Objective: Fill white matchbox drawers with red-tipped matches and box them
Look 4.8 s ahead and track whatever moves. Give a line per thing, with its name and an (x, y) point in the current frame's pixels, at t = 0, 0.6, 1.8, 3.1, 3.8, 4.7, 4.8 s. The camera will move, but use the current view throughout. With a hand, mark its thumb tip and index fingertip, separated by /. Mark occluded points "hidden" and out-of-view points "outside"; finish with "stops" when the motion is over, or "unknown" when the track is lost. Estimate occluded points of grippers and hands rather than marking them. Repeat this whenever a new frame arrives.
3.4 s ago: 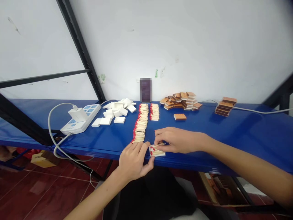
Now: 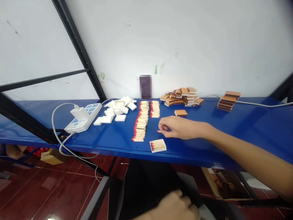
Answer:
small bunch of red-tipped matches: (161, 131) (160, 124) (156, 123) (156, 124) stops
left hand: (189, 215)/(185, 213) (155, 153)/(151, 139) (154, 152)/(151, 141) (152, 154)/(154, 148) (152, 154)/(153, 146) (151, 155)/(152, 148) (152, 156)/(152, 149)
right hand: (163, 135)/(165, 135) (160, 124)/(159, 124) (159, 123)/(158, 123) (159, 126)/(154, 125) (156, 126)/(152, 125) (158, 124)/(157, 126) (160, 125)/(157, 126)

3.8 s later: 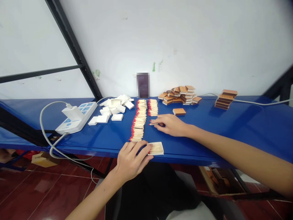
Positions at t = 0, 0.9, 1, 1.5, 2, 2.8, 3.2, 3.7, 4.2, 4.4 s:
right hand: (155, 125)/(150, 124) (157, 123)/(155, 125) (158, 124)/(155, 125) (158, 121)/(153, 121) (158, 118)/(153, 116) (159, 120)/(158, 123) (164, 123)/(160, 123) (163, 122)/(156, 124) (159, 118)/(152, 116) (159, 118)/(153, 116)

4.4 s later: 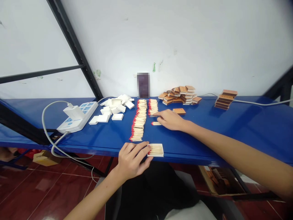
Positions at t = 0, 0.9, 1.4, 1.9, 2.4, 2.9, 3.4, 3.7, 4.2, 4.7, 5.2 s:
right hand: (159, 118)/(153, 116) (159, 117)/(153, 116) (159, 118)/(155, 118) (160, 117)/(156, 116) (156, 119)/(155, 121) (155, 126)/(154, 124) (157, 127)/(155, 129) (156, 128)/(154, 128) (157, 127)/(156, 129) stops

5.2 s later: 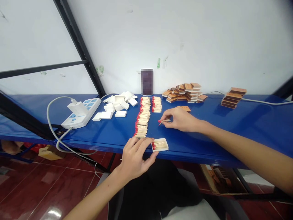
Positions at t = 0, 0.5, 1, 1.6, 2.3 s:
small bunch of red-tipped matches: (164, 121) (157, 142) stops
right hand: (164, 124)/(161, 124) (158, 147)/(157, 148) (159, 144)/(161, 142) (160, 142)/(161, 142) (161, 144)/(164, 145)

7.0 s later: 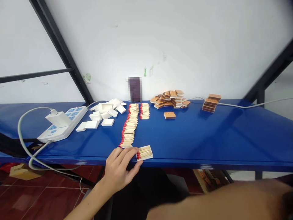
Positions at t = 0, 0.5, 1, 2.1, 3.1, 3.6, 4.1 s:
small bunch of red-tipped matches: hidden (145, 116) (145, 117) (147, 127) stops
right hand: outside (147, 116)/(147, 117) (147, 119)/(146, 121) (150, 128)/(150, 129) (149, 127)/(148, 130) (150, 128)/(149, 131) (151, 130)/(150, 132)

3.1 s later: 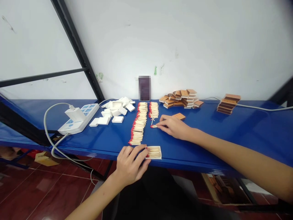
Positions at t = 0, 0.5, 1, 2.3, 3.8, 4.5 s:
brown matchbox sleeve: (179, 117) (179, 117) (179, 117) (179, 117) (179, 117) (168, 154)
small bunch of red-tipped matches: (155, 126) (155, 127) (155, 128) (153, 150) hidden hidden
right hand: (158, 127)/(156, 130) (159, 128)/(157, 130) (159, 129)/(158, 132) (159, 153)/(159, 154) (165, 131)/(162, 130) (171, 160)/(160, 150)

